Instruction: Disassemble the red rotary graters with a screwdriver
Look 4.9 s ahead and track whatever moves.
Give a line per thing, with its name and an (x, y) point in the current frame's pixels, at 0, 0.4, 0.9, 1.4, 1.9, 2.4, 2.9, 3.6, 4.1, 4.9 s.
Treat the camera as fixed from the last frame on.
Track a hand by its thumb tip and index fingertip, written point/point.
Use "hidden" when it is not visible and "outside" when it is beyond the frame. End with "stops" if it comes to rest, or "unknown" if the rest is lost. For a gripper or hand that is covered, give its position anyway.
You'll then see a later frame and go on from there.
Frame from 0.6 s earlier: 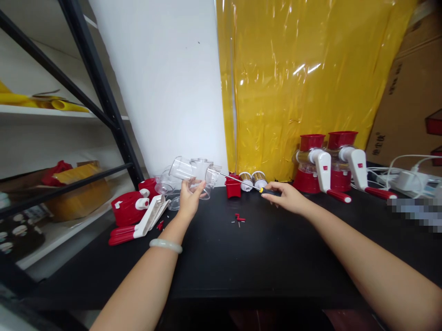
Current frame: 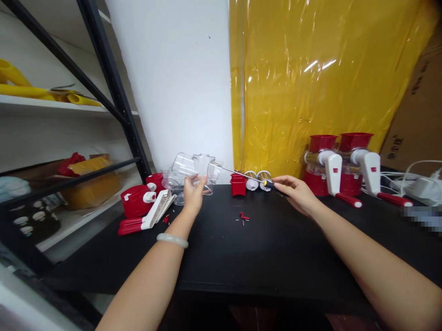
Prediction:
clear plastic grater housing: (196, 169) (200, 170) (201, 170) (199, 169) (204, 170) (213, 172) (215, 172) (215, 179) stops
black and yellow screwdriver: (266, 183) (270, 186) (274, 179) (273, 177) (276, 178) (281, 173) stops
left hand: (207, 176)/(198, 175) (212, 177)/(201, 174) (214, 179)/(202, 174) (211, 178)/(200, 173) (212, 179)/(204, 175) (211, 178)/(210, 181) (214, 179)/(215, 182) (225, 190)/(219, 182) stops
right hand: (274, 184)/(273, 181) (290, 171)/(281, 188) (288, 177)/(291, 175) (289, 175)/(290, 176) (293, 170)/(292, 179) (301, 170)/(301, 174) (304, 166)/(303, 173) (302, 173)/(302, 175) (298, 171)/(303, 181) (302, 165)/(302, 176)

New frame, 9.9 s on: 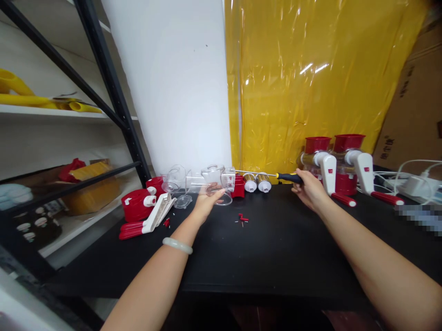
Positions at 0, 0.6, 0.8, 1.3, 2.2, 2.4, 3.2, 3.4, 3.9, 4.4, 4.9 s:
clear plastic grater housing: (210, 181) (213, 182) (211, 181) (210, 182) (211, 180) (213, 184) (217, 193) (218, 192) (221, 194) (216, 191) (203, 186)
black and yellow screwdriver: (278, 176) (282, 175) (279, 177) (278, 177) (277, 176) (277, 177) (275, 182) (275, 182) (276, 181) (275, 181) (269, 184)
left hand: (225, 191)/(216, 185) (227, 192)/(217, 185) (226, 191)/(217, 184) (226, 191)/(216, 185) (223, 188)/(200, 181) unknown
right hand: (296, 170)/(297, 175) (306, 171)/(305, 171) (304, 166)/(297, 175) (299, 168)/(298, 176) (292, 171)/(293, 176) (292, 170)/(294, 176) (289, 174)/(292, 179) (288, 174)/(292, 179) (289, 173)/(292, 178) (291, 176)/(294, 176) (287, 185)/(288, 180)

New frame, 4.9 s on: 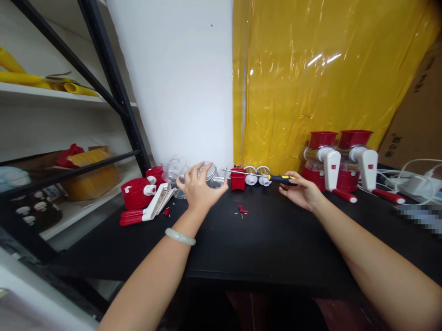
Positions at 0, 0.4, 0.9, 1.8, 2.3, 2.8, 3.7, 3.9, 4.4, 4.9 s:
clear plastic grater housing: (204, 177) (202, 175) (202, 175) (202, 174) (206, 175) (221, 178) (211, 180) stops
black and yellow screwdriver: (270, 177) (270, 176) (269, 174) (270, 173) (274, 176) (284, 176) (286, 177) (282, 177) stops
left hand: (223, 180)/(212, 165) (222, 179)/(211, 163) (220, 179)/(210, 162) (220, 179)/(211, 162) (224, 181)/(214, 164) (236, 194)/(239, 176) (229, 187)/(224, 171) (229, 187)/(225, 170) (228, 186)/(222, 169) (226, 185)/(220, 167)
right hand: (289, 179)/(289, 174) (288, 177)/(289, 172) (285, 177)/(289, 171) (289, 170)/(290, 172) (291, 170)/(296, 178) (303, 170)/(307, 173) (304, 169)/(310, 174) (302, 170)/(307, 175) (301, 172)/(304, 177) (298, 172)/(304, 178)

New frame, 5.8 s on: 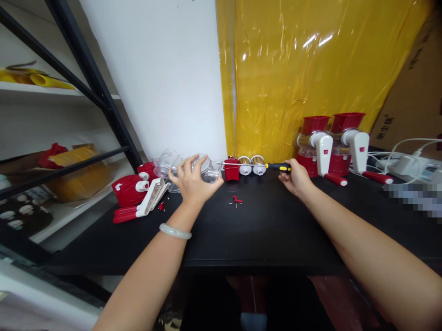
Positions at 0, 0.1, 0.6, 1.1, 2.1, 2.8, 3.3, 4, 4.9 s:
clear plastic grater housing: (198, 170) (197, 169) (195, 168) (198, 170) (202, 168) (215, 170) (216, 172) (213, 170) (217, 172)
left hand: (217, 175)/(208, 158) (216, 174)/(206, 158) (214, 173)/(204, 158) (217, 175)/(207, 158) (220, 176)/(214, 158) (227, 186)/(234, 171) (228, 190)/(236, 174) (224, 189)/(233, 175) (228, 195)/(238, 179)
right hand: (284, 161)/(289, 164) (284, 163)/(286, 162) (279, 162)/(283, 161) (282, 157)/(283, 164) (292, 159)/(296, 165) (295, 157)/(293, 165) (292, 157)/(291, 167) (292, 159)/(290, 167) (291, 161)/(291, 170)

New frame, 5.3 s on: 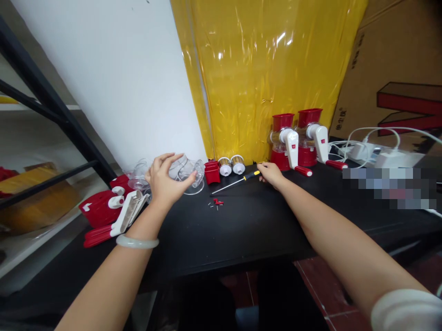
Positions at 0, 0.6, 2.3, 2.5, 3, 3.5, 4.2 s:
clear plastic grater housing: (184, 174) (184, 178) (160, 165) (167, 166) (164, 170) (160, 171) (159, 170)
black and yellow screwdriver: (245, 177) (239, 185) stops
small clear plastic mounting plate: hidden (197, 187) (220, 173) (216, 175) (215, 178) (214, 178) (210, 181)
left hand: (194, 171)/(183, 157) (178, 165)/(177, 165) (171, 168)/(148, 163) (178, 171)/(157, 167) (181, 175)/(149, 167) (164, 168)/(160, 168) (166, 167)/(161, 165)
right hand: (256, 166)/(258, 172) (244, 183)/(242, 178) (210, 176)/(216, 163) (207, 179)/(211, 166) (205, 182)/(208, 168) (205, 182)/(208, 169) (206, 183)/(203, 177)

